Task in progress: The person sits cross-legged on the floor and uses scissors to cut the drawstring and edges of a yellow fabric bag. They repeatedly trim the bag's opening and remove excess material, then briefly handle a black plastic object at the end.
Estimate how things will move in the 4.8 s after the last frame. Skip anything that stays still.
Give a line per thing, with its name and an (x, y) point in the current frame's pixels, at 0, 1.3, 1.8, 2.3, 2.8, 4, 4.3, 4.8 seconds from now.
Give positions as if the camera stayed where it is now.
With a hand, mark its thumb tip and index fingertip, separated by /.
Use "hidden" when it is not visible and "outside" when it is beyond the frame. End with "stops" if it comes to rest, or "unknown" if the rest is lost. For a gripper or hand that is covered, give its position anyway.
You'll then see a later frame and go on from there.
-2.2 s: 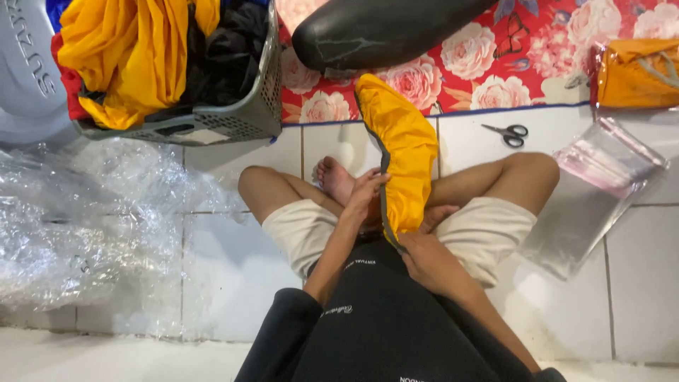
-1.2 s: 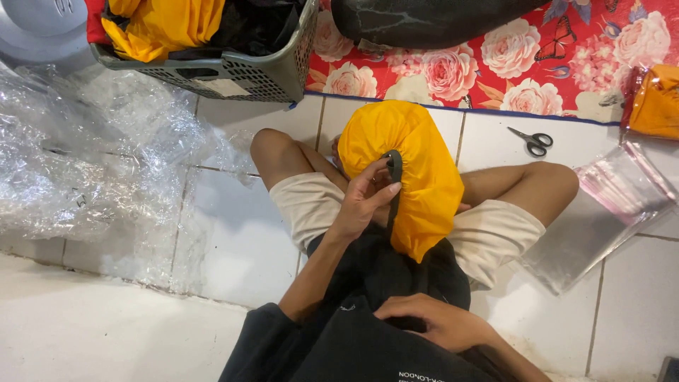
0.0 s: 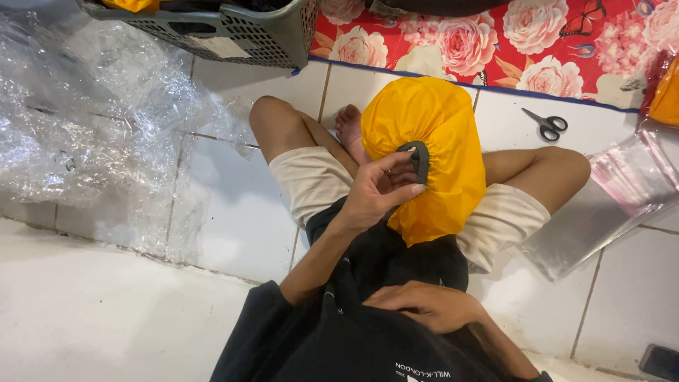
yellow fabric bag with gray trim: (426, 157) (412, 158) (421, 162) (420, 173) (407, 181) (421, 172) stops
black-handled scissors: (545, 123) (545, 123) (545, 123) (536, 126) (540, 137) (460, 220) (456, 217) (461, 212)
left hand: (418, 190)/(421, 155) (432, 191)/(434, 188) (434, 190)/(432, 183) (424, 204)/(426, 175) (396, 188)/(395, 177) (437, 207)/(429, 209) (435, 209)/(429, 209) (426, 202)/(439, 194)
right hand: (387, 319)/(359, 321) (440, 189)/(443, 185) (470, 185)/(453, 198) (530, 128)/(534, 126) (531, 148)/(537, 148) (446, 214)/(456, 199) (440, 208)/(455, 199) (440, 210)/(452, 195)

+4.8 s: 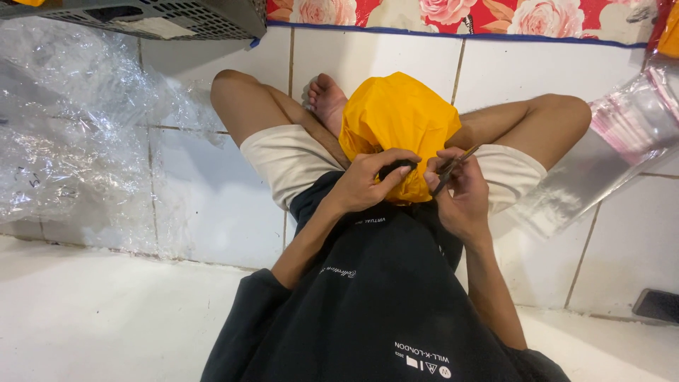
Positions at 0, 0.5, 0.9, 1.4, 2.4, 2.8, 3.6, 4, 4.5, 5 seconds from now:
black-handled scissors: (450, 170) (442, 188) (413, 191) (410, 189) (413, 188) (411, 189) (402, 186) (414, 182) (439, 159) (436, 161)
left hand: (407, 166)/(422, 156) (394, 157)/(395, 157) (393, 149)/(395, 154) (400, 149)/(402, 152) (404, 155)/(406, 155) (396, 148)/(398, 157) (394, 144)/(395, 155) (389, 140)/(392, 152) (315, 124)/(321, 126) (183, 118)/(194, 109)
right hand: (425, 172)/(437, 154) (468, 196)/(415, 188) (431, 190)/(393, 197) (416, 189)/(392, 199) (426, 189)/(392, 190) (427, 190)/(394, 193) (403, 187)/(386, 193) (409, 191)/(400, 189) (429, 151)/(443, 148) (423, 156)/(438, 150)

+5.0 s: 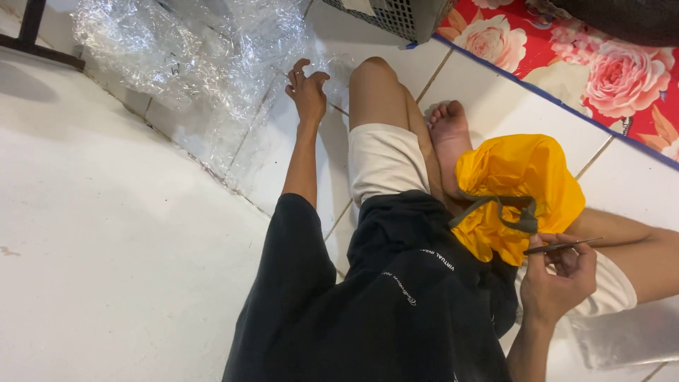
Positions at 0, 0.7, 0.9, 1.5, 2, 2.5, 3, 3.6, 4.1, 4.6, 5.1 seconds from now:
yellow fabric bag with gray trim: (517, 195) (538, 214) (551, 218) (566, 227) (567, 223) (569, 223) (564, 218) (562, 222) (563, 220) (564, 219) (551, 227)
black-handled scissors: (559, 246) (610, 278) (608, 277) (621, 283) (615, 279) (604, 286) (577, 279) (619, 277) (599, 264) (551, 257) (604, 271)
left hand: (317, 84)/(330, 81) (539, 233)/(551, 234) (568, 251)/(577, 249) (549, 249)/(545, 251) (559, 267)/(534, 256) (563, 260)/(543, 250) (552, 257)/(543, 251) (564, 256)/(577, 235) (562, 254)/(565, 246) (554, 223)/(560, 244) (478, 161)/(474, 155)
right hand: (538, 233)/(559, 236) (567, 254)/(604, 261) (571, 256)/(607, 261) (581, 261)/(615, 265) (577, 256)/(611, 261) (590, 265)/(622, 272) (551, 257)/(576, 266) (595, 259)/(617, 259) (572, 254)/(587, 246) (540, 249)/(567, 237) (568, 254)/(605, 253)

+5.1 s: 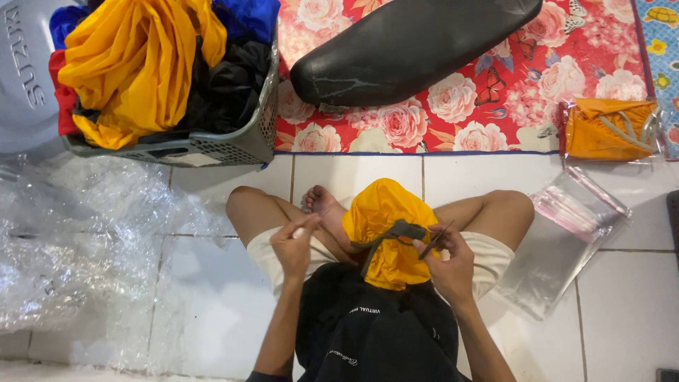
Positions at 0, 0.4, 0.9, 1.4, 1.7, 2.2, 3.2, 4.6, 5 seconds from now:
yellow fabric bag with gray trim: (390, 232) (389, 235) (384, 236) (394, 232) (400, 209) (395, 227) (402, 216) (413, 219) (404, 218)
black-handled scissors: (435, 240) (439, 239) (438, 238) (446, 223) (454, 213) (448, 212) (432, 210) (485, 210) (467, 211)
left hand: (321, 218)/(316, 216) (197, 234)/(197, 232) (216, 235)/(210, 209) (384, 242)/(376, 210) (405, 237)/(399, 213) (396, 227)/(394, 216) (399, 232)/(395, 225) (211, 220)/(212, 219) (210, 238)/(206, 220)
right hand: (410, 243)/(428, 229) (417, 242)/(430, 228) (415, 242)/(428, 229) (411, 234)/(427, 213) (416, 226)/(432, 206) (415, 228)/(427, 205) (406, 225)/(416, 206) (461, 218)/(475, 209) (444, 221)/(456, 208)

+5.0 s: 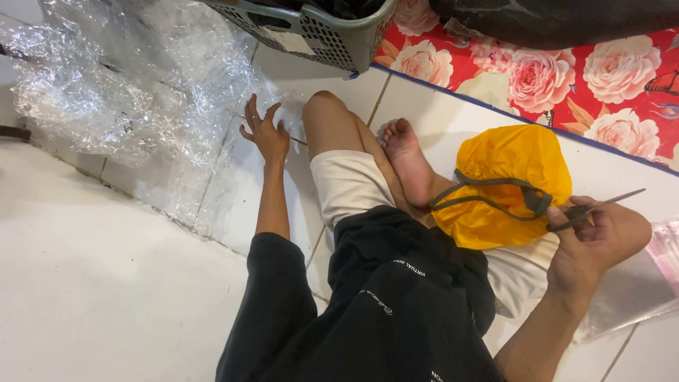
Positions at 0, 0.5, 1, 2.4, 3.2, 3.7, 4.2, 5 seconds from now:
yellow fabric bag with gray trim: (503, 186) (516, 191) (518, 197) (519, 198) (511, 201) (501, 197) (497, 198) (504, 198)
black-handled scissors: (591, 209) (595, 209) (598, 216) (577, 221) (594, 216) (604, 231) (515, 254) (502, 237)
left hand: (279, 126)/(281, 105) (399, 143)/(407, 133) (527, 223)/(529, 201) (506, 189)/(508, 195) (513, 199)/(512, 195) (491, 199)/(491, 184) (490, 218)/(496, 177) (493, 205)/(500, 184)
right hand: (552, 209)/(577, 200) (545, 205)/(574, 198) (543, 202)/(571, 199) (524, 206)/(555, 205) (540, 204)/(571, 198) (590, 238)/(579, 206) (534, 268)/(504, 249) (522, 252)/(488, 235)

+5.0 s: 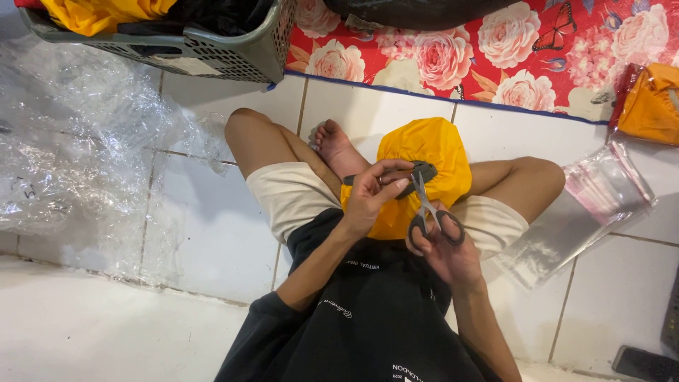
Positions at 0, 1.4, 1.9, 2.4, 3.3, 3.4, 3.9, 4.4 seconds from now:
yellow fabric bag with gray trim: (417, 172) (416, 170) (418, 169) (419, 169) (418, 167) (417, 168) (415, 170) (400, 175)
black-handled scissors: (428, 208) (419, 208) (422, 205) (416, 204) (407, 204) (407, 206) (445, 196) (451, 179)
left hand: (409, 181)/(411, 160) (405, 164)/(412, 165) (406, 168)/(410, 165) (410, 168)/(414, 168) (397, 166)/(398, 173) (397, 165)/(398, 173) (387, 160)/(394, 169) (317, 145)/(325, 145)
right hand: (446, 217)/(416, 209) (428, 217)/(411, 210) (433, 211)/(414, 204) (427, 209)/(409, 205) (403, 208)/(401, 207) (403, 208)/(402, 207) (426, 198)/(440, 183) (445, 185)/(456, 170)

